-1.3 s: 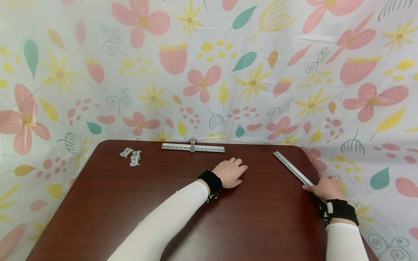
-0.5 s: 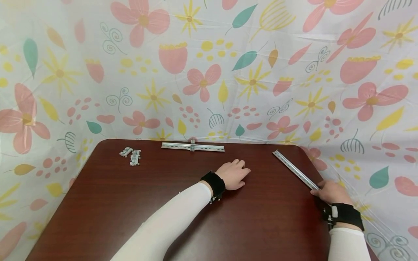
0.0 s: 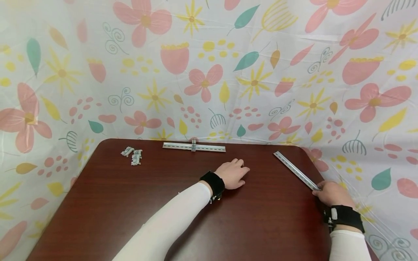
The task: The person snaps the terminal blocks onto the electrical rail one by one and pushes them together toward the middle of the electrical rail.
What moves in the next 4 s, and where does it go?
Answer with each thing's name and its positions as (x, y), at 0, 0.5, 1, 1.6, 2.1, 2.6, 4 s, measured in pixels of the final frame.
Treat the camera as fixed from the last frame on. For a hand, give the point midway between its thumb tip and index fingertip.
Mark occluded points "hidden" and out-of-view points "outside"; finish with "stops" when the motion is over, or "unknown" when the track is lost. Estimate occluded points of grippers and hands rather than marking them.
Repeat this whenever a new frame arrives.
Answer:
slotted metal DIN rail: (298, 173) (297, 173) (283, 166) (255, 167) (240, 169) (222, 171) (192, 185)
left hand: (253, 176) (252, 175) (253, 168) (243, 163) (229, 161) (210, 168) (175, 188)
right hand: (322, 193) (322, 191) (308, 183) (282, 180) (268, 179) (251, 177) (220, 187)

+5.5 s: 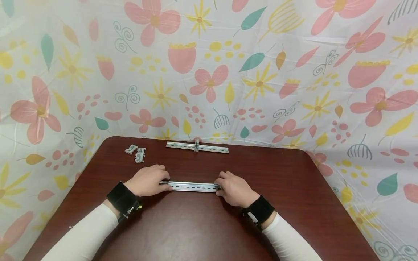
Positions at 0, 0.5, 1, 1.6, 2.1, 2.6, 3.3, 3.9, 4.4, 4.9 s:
gray terminal block: (139, 158) (139, 158) (139, 158) (140, 156) (139, 155) (139, 154) (154, 155) (171, 159) (183, 165) (186, 167)
left hand: (176, 186) (154, 162) (148, 164) (146, 163) (143, 164) (142, 163) (158, 159) (175, 163) (186, 168) (191, 169)
right hand: (222, 190) (223, 190) (222, 190) (222, 190) (222, 190) (222, 190) (222, 190) (211, 179) (196, 169) (196, 172)

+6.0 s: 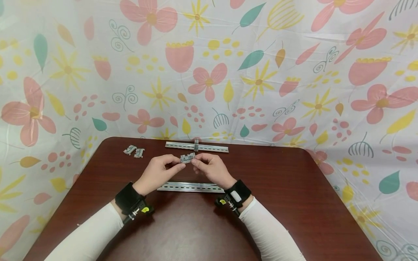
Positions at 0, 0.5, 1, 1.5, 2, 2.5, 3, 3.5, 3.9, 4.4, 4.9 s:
gray terminal block: (187, 158) (186, 157) (187, 162) (189, 165) (190, 166) (193, 166) (193, 171) (192, 176) (189, 180) (189, 185) (188, 187)
left hand: (190, 167) (187, 164) (187, 166) (189, 167) (191, 170) (188, 177) (186, 191) stops
right hand: (198, 164) (198, 161) (196, 164) (195, 167) (198, 168) (201, 168) (201, 172) (201, 173) (195, 177) (197, 180) (194, 182)

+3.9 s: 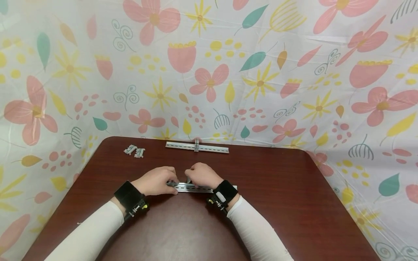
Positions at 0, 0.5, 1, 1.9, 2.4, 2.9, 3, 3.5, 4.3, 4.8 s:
left hand: (184, 190) (184, 191) (184, 191) (184, 191) (183, 191) (184, 191) (184, 191) (183, 191) (184, 188) (164, 160)
right hand: (196, 177) (197, 180) (195, 183) (196, 187) (196, 188) stops

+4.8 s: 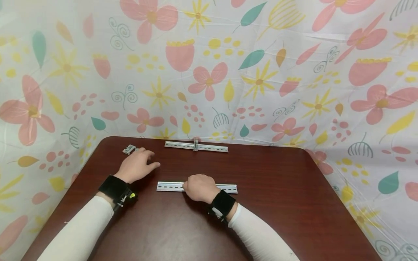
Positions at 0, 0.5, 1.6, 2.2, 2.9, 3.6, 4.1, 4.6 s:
gray terminal block: (138, 152) (138, 152) (139, 152) (139, 153) (149, 152) (165, 152) (177, 158) (181, 162)
left hand: (163, 160) (146, 158) (144, 156) (143, 157) (150, 160) (168, 155) (180, 162) (185, 166)
right hand: (196, 190) (196, 190) (196, 190) (196, 190) (196, 189) (195, 182) (197, 171) (197, 168)

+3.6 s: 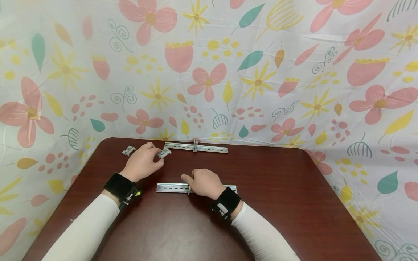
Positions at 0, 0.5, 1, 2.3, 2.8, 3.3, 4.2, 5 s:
gray terminal block: (164, 153) (177, 159) (181, 164) (185, 167) (185, 166) (185, 164) (185, 159) (188, 161)
left hand: (167, 156) (180, 163) (184, 167) (189, 168) (189, 169) (187, 167) (187, 164) (191, 167)
right hand: (194, 183) (196, 171) (197, 168) (197, 169) (196, 168) stops

